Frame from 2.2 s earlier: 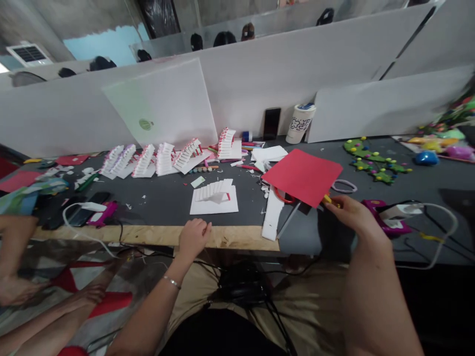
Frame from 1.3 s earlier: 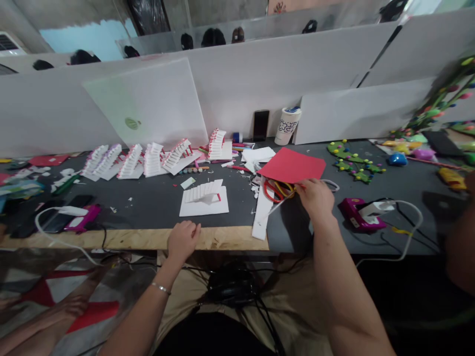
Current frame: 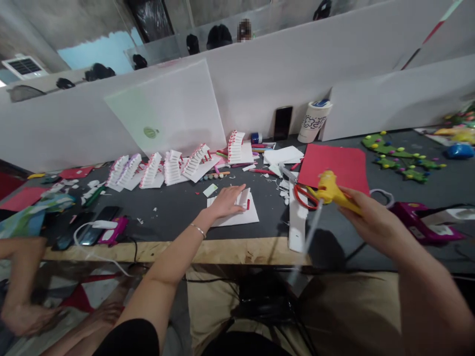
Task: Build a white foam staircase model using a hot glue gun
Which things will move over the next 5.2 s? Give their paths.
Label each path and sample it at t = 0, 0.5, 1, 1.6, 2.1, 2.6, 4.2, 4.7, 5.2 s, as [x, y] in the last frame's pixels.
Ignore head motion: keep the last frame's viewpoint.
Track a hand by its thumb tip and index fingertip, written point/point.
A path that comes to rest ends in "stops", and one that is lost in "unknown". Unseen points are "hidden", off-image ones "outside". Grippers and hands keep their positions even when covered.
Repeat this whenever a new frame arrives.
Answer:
yellow hot glue gun: [333, 192] [289, 188] [297, 187] [291, 178] [258, 197] [260, 201] [259, 203] [260, 200] [260, 198]
left hand: [244, 211]/[246, 187] [244, 208]/[241, 185] [231, 207]/[225, 182] [242, 212]/[238, 188] [242, 209]/[238, 188] [244, 209]/[238, 186] stops
right hand: [337, 208]/[334, 193] [294, 197]/[296, 188] [299, 196]/[301, 189] [279, 185]/[279, 184] [248, 201]/[258, 215] [250, 205]/[261, 220] [248, 207]/[265, 224] [249, 204]/[265, 221] [250, 202]/[265, 219]

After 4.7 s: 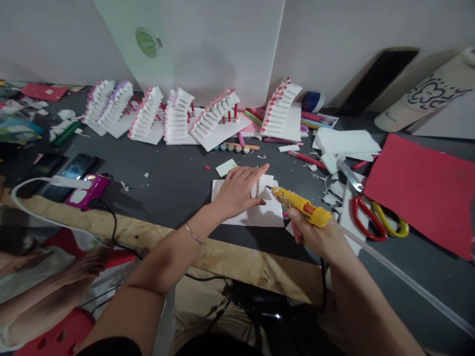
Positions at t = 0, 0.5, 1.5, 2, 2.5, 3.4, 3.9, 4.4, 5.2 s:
yellow hot glue gun: [303, 207] [305, 205] [312, 205] [308, 209] [306, 209] [321, 213] [348, 186] [331, 191] [335, 210]
white foam staircase model on a base: [249, 201] [250, 202] [251, 201] [249, 201] [249, 198] [248, 197] [245, 199] [241, 198] [237, 201]
left hand: [271, 203]/[269, 167] [271, 207]/[272, 170] [274, 209]/[277, 171] [272, 206]/[272, 166] [270, 203]/[269, 163] [268, 198]/[262, 159] [259, 193]/[254, 158] [242, 172]/[240, 158] [238, 177]/[239, 170]
right hand: [285, 209]/[298, 236] [289, 207]/[302, 236] [293, 208]/[302, 232] [291, 211]/[307, 243] [289, 213]/[306, 244] [303, 208]/[309, 231] [346, 174]/[334, 182] [334, 186]/[328, 187] [346, 232]/[361, 251]

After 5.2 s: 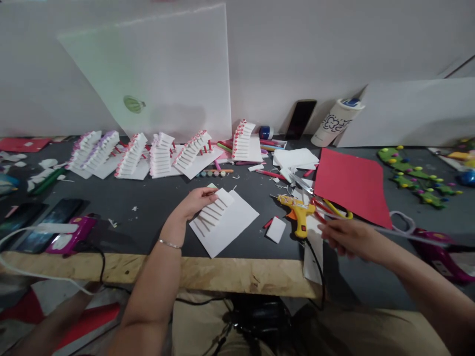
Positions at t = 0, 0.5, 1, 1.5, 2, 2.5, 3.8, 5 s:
white foam staircase model on a base: [223, 219] [224, 220] [226, 228] stops
small white foam rectangle: [276, 229] [277, 230] [242, 207] [227, 199] stops
left hand: [220, 198]/[221, 192] [221, 199]/[221, 194] [224, 208]/[226, 199] [225, 206]/[225, 199] [225, 206]/[228, 199] stops
right hand: [310, 227]/[325, 241] [280, 227]/[274, 215] [249, 204]/[252, 207] [236, 199]/[240, 201] stops

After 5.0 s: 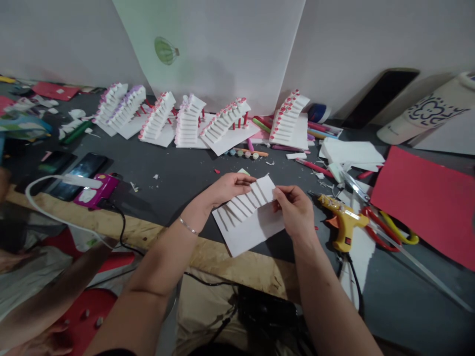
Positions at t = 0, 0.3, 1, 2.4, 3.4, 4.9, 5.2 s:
right hand: [274, 189]/[275, 191] [273, 189]/[275, 192] [273, 189]/[275, 192] [270, 188]/[272, 191] [271, 187]/[274, 192] [295, 195]/[293, 182] [332, 222]/[344, 226]

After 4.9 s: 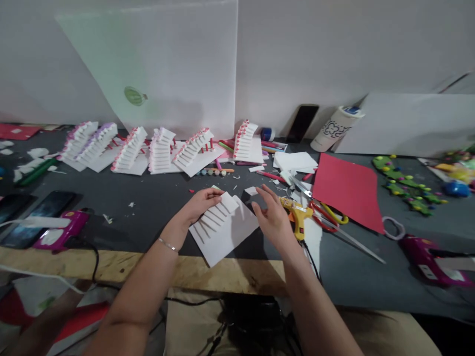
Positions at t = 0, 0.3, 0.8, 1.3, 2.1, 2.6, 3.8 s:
yellow hot glue gun: [298, 214] [297, 213] [295, 213] [301, 207] [266, 245] [268, 234] [269, 235]
white foam staircase model on a base: [223, 225] [224, 225] [224, 226] [225, 226] [229, 223] [229, 229] [234, 233]
left hand: [225, 201]/[225, 196] [225, 202]/[225, 197] [224, 202]/[225, 197] [226, 201]/[227, 198] [225, 200]/[225, 195] [218, 208]/[216, 199] [222, 226]/[220, 202]
right hand: [256, 203]/[255, 192] [292, 221]/[303, 223] [291, 221]/[299, 223] [296, 221]/[301, 216] [256, 257]/[262, 255] [265, 236]/[262, 228] [267, 236]/[261, 230]

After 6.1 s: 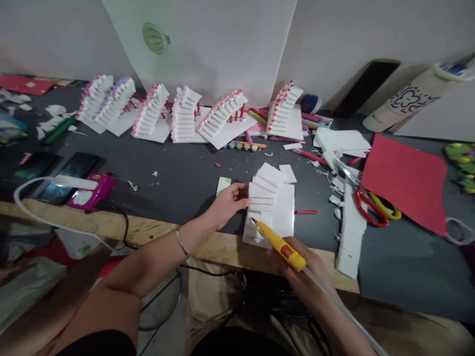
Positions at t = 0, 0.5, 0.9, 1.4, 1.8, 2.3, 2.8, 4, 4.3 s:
yellow hot glue gun: [281, 245] [278, 246] [280, 246] [282, 245] [289, 244] [300, 245] [302, 246] [314, 251] [337, 228]
left hand: [252, 203]/[250, 191] [255, 205]/[251, 194] [254, 212]/[256, 194] [258, 212]/[255, 194] [258, 212]/[257, 194] [257, 211]/[256, 193] [257, 211]/[256, 194] [258, 211]/[256, 193] [257, 213]/[251, 203]
right hand: [270, 250]/[277, 256] [269, 249]/[278, 257] [270, 249]/[282, 261] [270, 251]/[284, 263] [277, 250]/[283, 261] [287, 250]/[288, 260] [290, 251]/[295, 263] [301, 258]/[303, 263] [327, 228]/[315, 235]

